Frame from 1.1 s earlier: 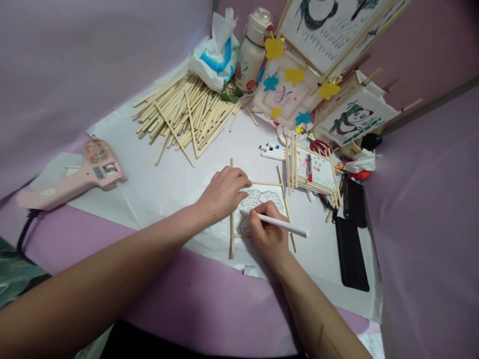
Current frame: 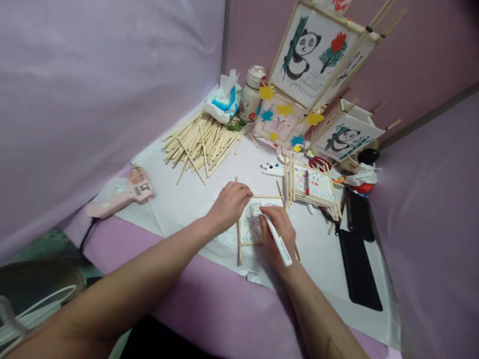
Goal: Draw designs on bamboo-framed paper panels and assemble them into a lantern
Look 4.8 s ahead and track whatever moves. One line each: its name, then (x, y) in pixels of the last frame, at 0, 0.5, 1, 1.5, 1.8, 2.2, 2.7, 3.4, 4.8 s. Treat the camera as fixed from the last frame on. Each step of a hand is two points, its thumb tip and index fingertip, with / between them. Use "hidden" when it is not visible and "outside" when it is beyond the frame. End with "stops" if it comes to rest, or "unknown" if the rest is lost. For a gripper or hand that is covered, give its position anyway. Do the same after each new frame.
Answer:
white marker pen: (275, 237) (267, 225) (263, 227) (262, 226) (263, 225) (262, 228) (261, 232) (282, 232) (284, 229)
pink hot glue gun: (125, 196) (125, 196) (125, 196) (125, 196) (125, 196) (125, 196) (125, 196) (125, 196) (167, 160)
left hand: (250, 198)/(255, 197) (249, 203)/(255, 200) (215, 238)/(220, 229) (222, 256)/(228, 247) (248, 238)/(252, 229) (256, 205)/(261, 199) (255, 190)/(256, 189) (184, 194)/(176, 178) (174, 166)/(166, 154)
right hand: (266, 218)/(259, 209) (272, 219)/(262, 205) (276, 221)/(265, 204) (271, 221)/(261, 211) (271, 221)/(261, 211) (270, 221)/(260, 213) (274, 218)/(264, 216) (277, 222)/(271, 211) (276, 219)/(271, 207)

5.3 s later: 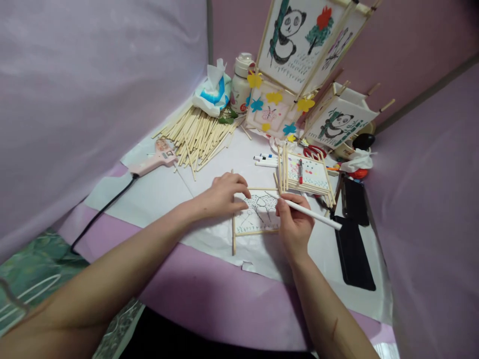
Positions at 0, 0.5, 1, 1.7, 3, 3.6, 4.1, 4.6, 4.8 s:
white marker pen: (307, 211) (302, 204) (292, 225) (278, 222) (287, 226) (271, 222) (268, 221) (270, 223) (276, 224)
left hand: (245, 204)/(247, 199) (248, 208)/(250, 211) (244, 211)/(250, 211) (243, 214)/(249, 211) (243, 211)/(250, 209) (236, 205)/(243, 203) stops
right hand: (280, 199)/(280, 198) (276, 197)/(277, 205) (263, 211)/(263, 211) (254, 212)/(257, 219) (260, 213)/(263, 218) (248, 211)/(252, 219) (246, 210)/(250, 219) (248, 212)/(251, 219) (252, 211)/(255, 218)

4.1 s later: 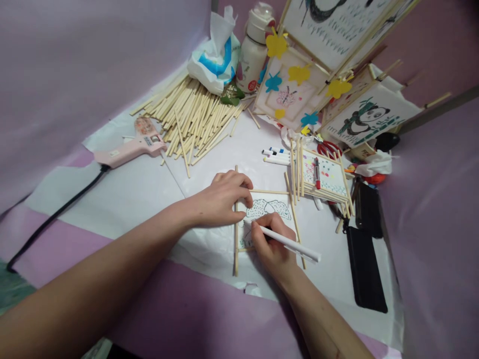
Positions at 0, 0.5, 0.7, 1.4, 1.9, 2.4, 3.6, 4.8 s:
white marker pen: (283, 239) (286, 243) (295, 247) (303, 239) (296, 238) (294, 237) (296, 239) (320, 260)
left hand: (241, 212)/(248, 210) (242, 213)/(249, 210) (241, 212)/(249, 210) (245, 207)/(254, 216) (244, 209)/(252, 223) (244, 209)/(252, 222) (244, 209)/(252, 222) (241, 207)/(253, 216)
right hand: (255, 223)/(259, 234) (257, 225)/(261, 234) (263, 224)/(266, 234) (276, 220)/(279, 233) (268, 222)/(272, 233) (267, 221)/(270, 232) (270, 221)/(272, 232) (281, 228)/(283, 238)

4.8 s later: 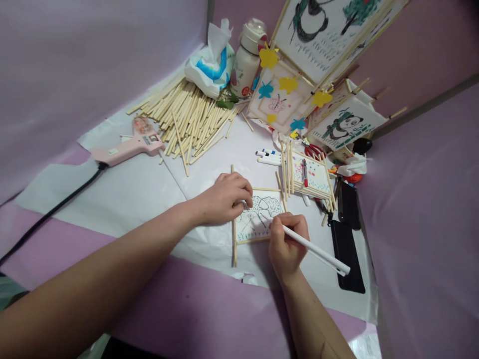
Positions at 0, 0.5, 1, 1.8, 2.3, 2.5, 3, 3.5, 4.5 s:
white marker pen: (309, 245) (279, 228) (277, 227) (277, 228) (275, 227) (281, 227) (278, 226) stops
right hand: (275, 220)/(277, 229) (253, 216)/(259, 227) stops

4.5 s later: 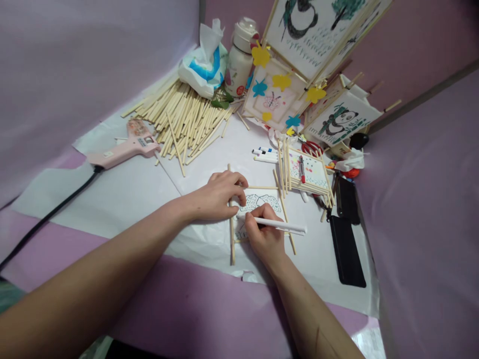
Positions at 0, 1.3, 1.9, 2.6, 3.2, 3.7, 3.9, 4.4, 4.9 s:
white marker pen: (273, 223) (272, 224) (305, 234) (281, 232) (279, 231) (278, 231) (279, 231) (282, 231) (290, 235)
right hand: (249, 214)/(255, 225) (249, 214)/(255, 225) (272, 214)/(273, 214) (257, 221)/(262, 230) (256, 220)/(260, 230) (256, 222)/(260, 232) (257, 223)/(262, 233) (261, 223)/(267, 233) (269, 221)/(274, 232)

